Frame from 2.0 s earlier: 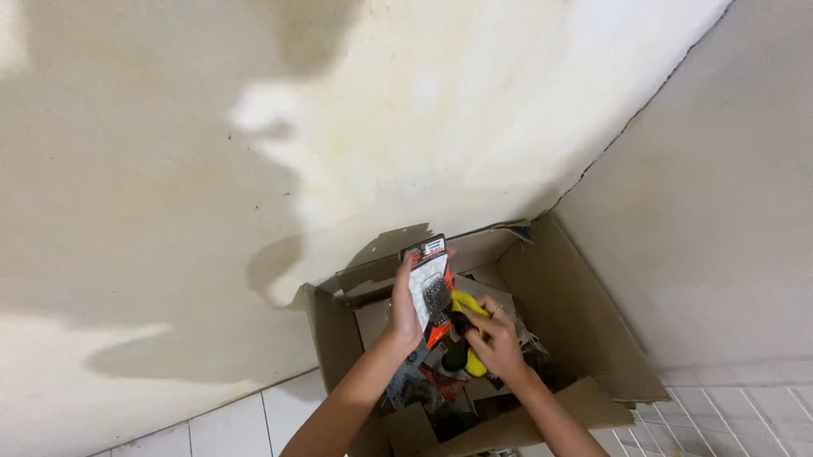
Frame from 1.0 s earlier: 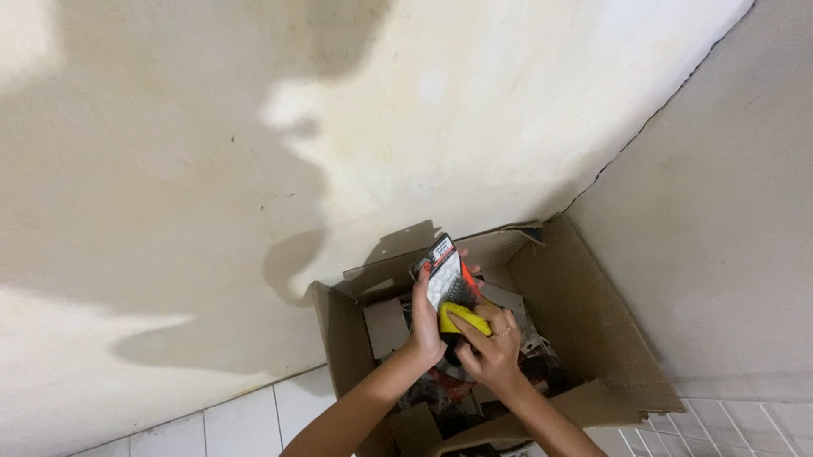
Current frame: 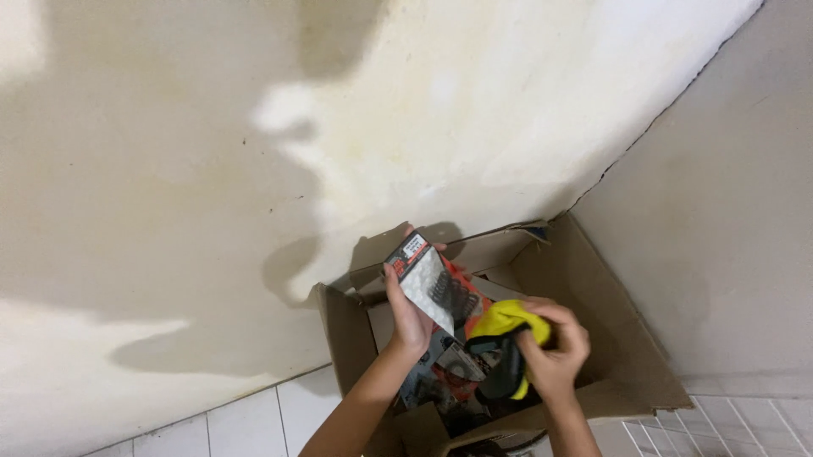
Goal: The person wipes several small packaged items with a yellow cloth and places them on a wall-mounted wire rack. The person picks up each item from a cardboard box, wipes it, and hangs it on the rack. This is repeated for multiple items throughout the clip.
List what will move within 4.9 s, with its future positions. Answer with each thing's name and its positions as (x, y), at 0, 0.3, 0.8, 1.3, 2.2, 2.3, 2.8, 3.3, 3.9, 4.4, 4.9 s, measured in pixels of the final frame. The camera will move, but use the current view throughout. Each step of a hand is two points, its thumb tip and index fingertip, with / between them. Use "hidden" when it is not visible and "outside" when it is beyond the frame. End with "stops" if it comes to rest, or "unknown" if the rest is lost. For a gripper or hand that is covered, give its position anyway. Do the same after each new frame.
black, white and orange pack of springs: (438, 288) (436, 299) (472, 335) (485, 337) (471, 321) (468, 316) (472, 315) (479, 321) (498, 358) (489, 361) (462, 321)
yellow and black cloth: (507, 343) (553, 366) (560, 330) (570, 305) (522, 322) (514, 317) (511, 318) (511, 325) (575, 317) (553, 337) (529, 342)
left hand: (388, 265)/(413, 224) (396, 264)/(434, 226) (469, 321)/(517, 305) (482, 343)/(524, 321) (479, 341)/(503, 294) (470, 326)/(498, 288) (488, 338)/(505, 288) (472, 344)/(507, 313) (496, 376)/(534, 347) (482, 378)/(526, 363) (451, 283)/(497, 268)
right hand: (525, 334)/(531, 310) (595, 332)/(588, 323) (611, 310)/(613, 292) (608, 320)/(603, 290) (586, 316)/(575, 319) (545, 344)/(565, 300) (529, 320)/(528, 323) (517, 327)/(556, 289) (585, 305)/(586, 299) (584, 301)/(642, 301) (541, 326)/(550, 301)

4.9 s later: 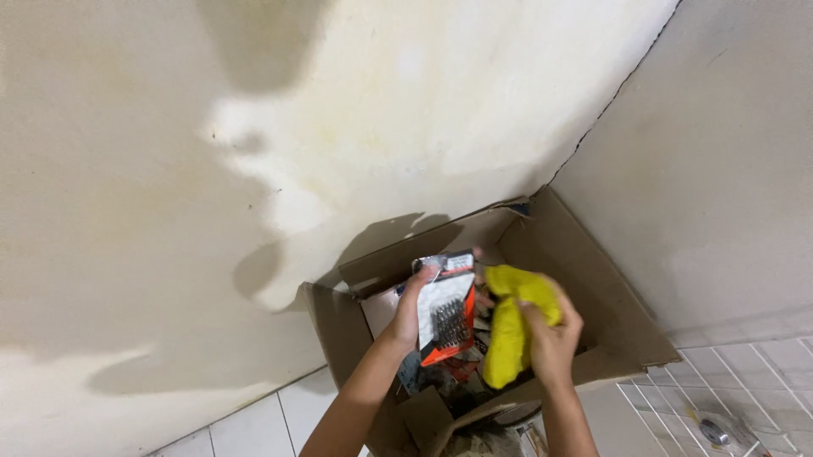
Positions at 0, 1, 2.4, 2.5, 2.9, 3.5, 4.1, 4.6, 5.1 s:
black, white and orange pack of springs: (446, 308) (434, 271) (435, 280) (440, 280) (428, 287) (434, 292) (453, 279) (440, 294) (435, 284)
yellow and black cloth: (514, 321) (443, 313) (433, 362) (430, 357) (464, 365) (463, 344) (459, 342) (460, 341) (449, 378)
left hand: (432, 272)/(476, 252) (405, 282)/(413, 261) (408, 269)/(433, 224) (425, 269)/(444, 230) (382, 254)/(416, 218) (403, 254)/(446, 225) (449, 267)/(485, 252) (418, 261)/(456, 232) (398, 255)/(437, 223)
right hand: (524, 304)/(531, 280) (433, 295)/(431, 287) (430, 335)/(435, 315) (428, 331)/(434, 311) (467, 334)/(472, 324) (466, 299)/(471, 298) (452, 304)/(457, 299) (470, 302)/(472, 298) (451, 336)/(479, 294)

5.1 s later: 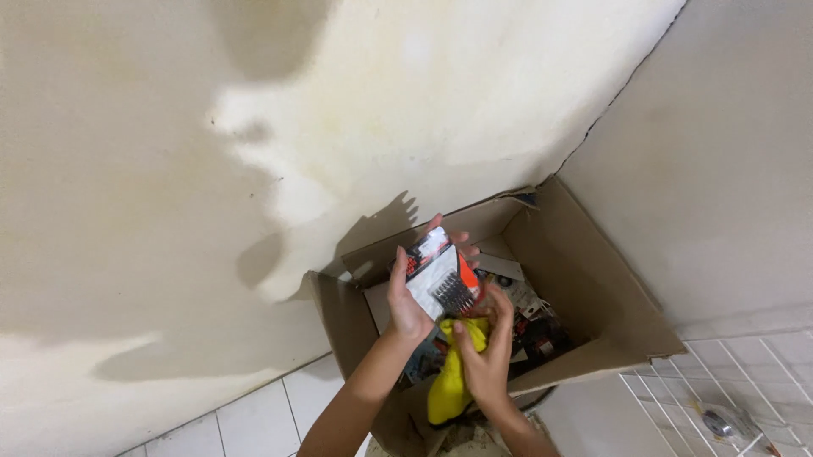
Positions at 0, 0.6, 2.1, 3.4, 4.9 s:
black, white and orange pack of springs: (442, 277) (443, 273) (438, 276) (461, 288) (433, 273)
yellow and black cloth: (455, 371) (472, 362) (463, 327) (469, 308) (456, 306)
left hand: (404, 248)/(444, 215) (395, 249)/(434, 226) (411, 263)/(461, 226) (461, 285)/(482, 288) (434, 275)/(452, 263)
right hand: (457, 328)/(486, 287) (480, 316)/(485, 317) (461, 266)/(466, 270) (474, 243)/(481, 249) (458, 239)/(462, 245)

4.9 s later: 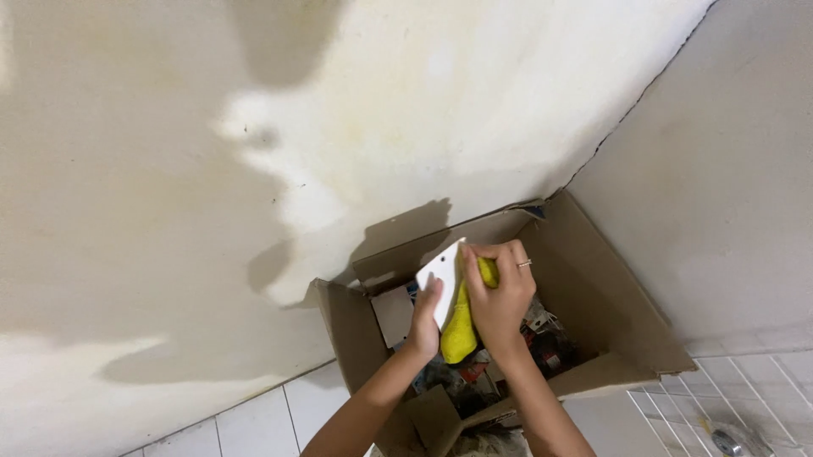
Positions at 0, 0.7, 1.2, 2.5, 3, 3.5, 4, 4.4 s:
black, white and orange pack of springs: (441, 282) (438, 280) (417, 281) (450, 313) outside outside outside outside
yellow and black cloth: (465, 315) (467, 365) (476, 346) (457, 397) hidden hidden hidden hidden
left hand: (442, 283)/(460, 272) (450, 273)/(404, 226) (412, 269)/(414, 215) (411, 281)/(451, 260) unknown
right hand: (468, 248)/(472, 255) (461, 338)/(467, 320) (485, 293)/(488, 288) (481, 363)/(480, 335) outside outside outside outside

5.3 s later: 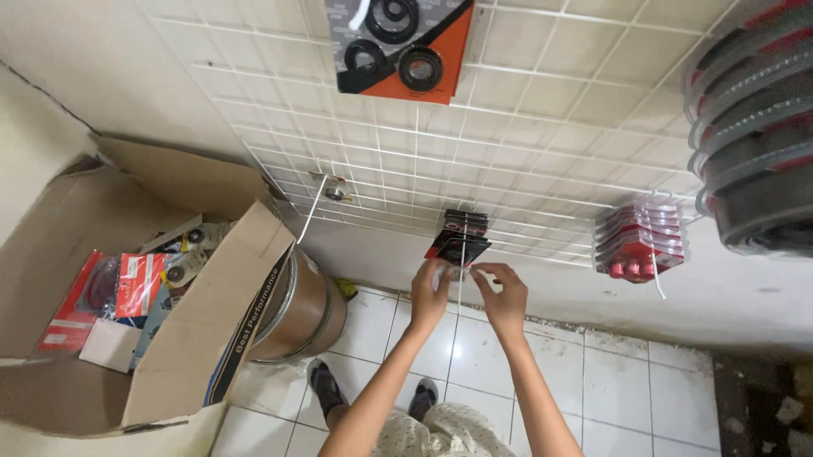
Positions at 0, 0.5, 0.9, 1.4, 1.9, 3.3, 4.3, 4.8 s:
yellow and black cloth: hidden hidden (182, 328) (182, 328) (182, 328) (265, 233) (211, 241) (107, 337)
white and yellow bearing pack: (205, 236) (205, 236) (205, 236) (205, 236) (205, 236) (205, 236) (180, 252) (72, 345)
left hand: (450, 270)/(451, 268) (449, 254)/(433, 236) (433, 286)/(423, 268) (128, 406)/(148, 396) (56, 408)/(60, 399) (60, 398)/(69, 384) (56, 405)/(71, 391) (67, 373)/(65, 357)
right hand: (475, 274)/(475, 267) (488, 261)/(502, 246) (484, 288)/(503, 266) (322, 316)/(331, 347) (199, 340)/(181, 331) (238, 245)/(248, 240) (180, 246)/(195, 242) (91, 328)/(105, 332)

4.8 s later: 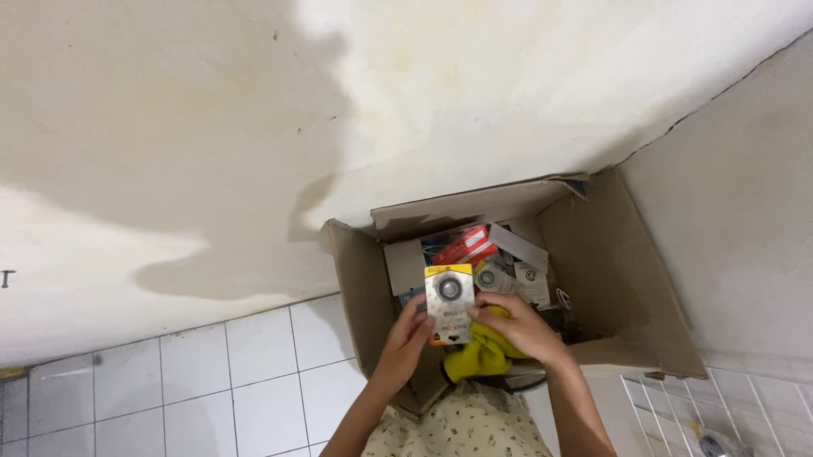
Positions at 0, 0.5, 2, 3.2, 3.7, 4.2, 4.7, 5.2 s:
yellow and black cloth: (484, 347) (515, 316) (468, 311) (472, 289) (491, 278) (489, 281) (485, 311) (465, 312)
white and yellow bearing pack: (450, 303) (428, 289) (437, 291) (450, 316) (455, 319) (456, 321) (446, 310) (427, 298)
left hand: (430, 322)/(433, 297) (416, 314)/(409, 289) (430, 319)/(417, 282) (437, 336)/(439, 290) (438, 339)/(442, 293) (439, 341)/(445, 295) (431, 329)/(424, 285) (431, 324)/(409, 310)
right hand: (475, 314)/(469, 316) (506, 328)/(513, 310) (449, 308)/(459, 299) (465, 302)/(450, 288) (464, 293)/(459, 278) (463, 297)/(458, 283) (472, 296)/(473, 281) (441, 318)/(441, 309)

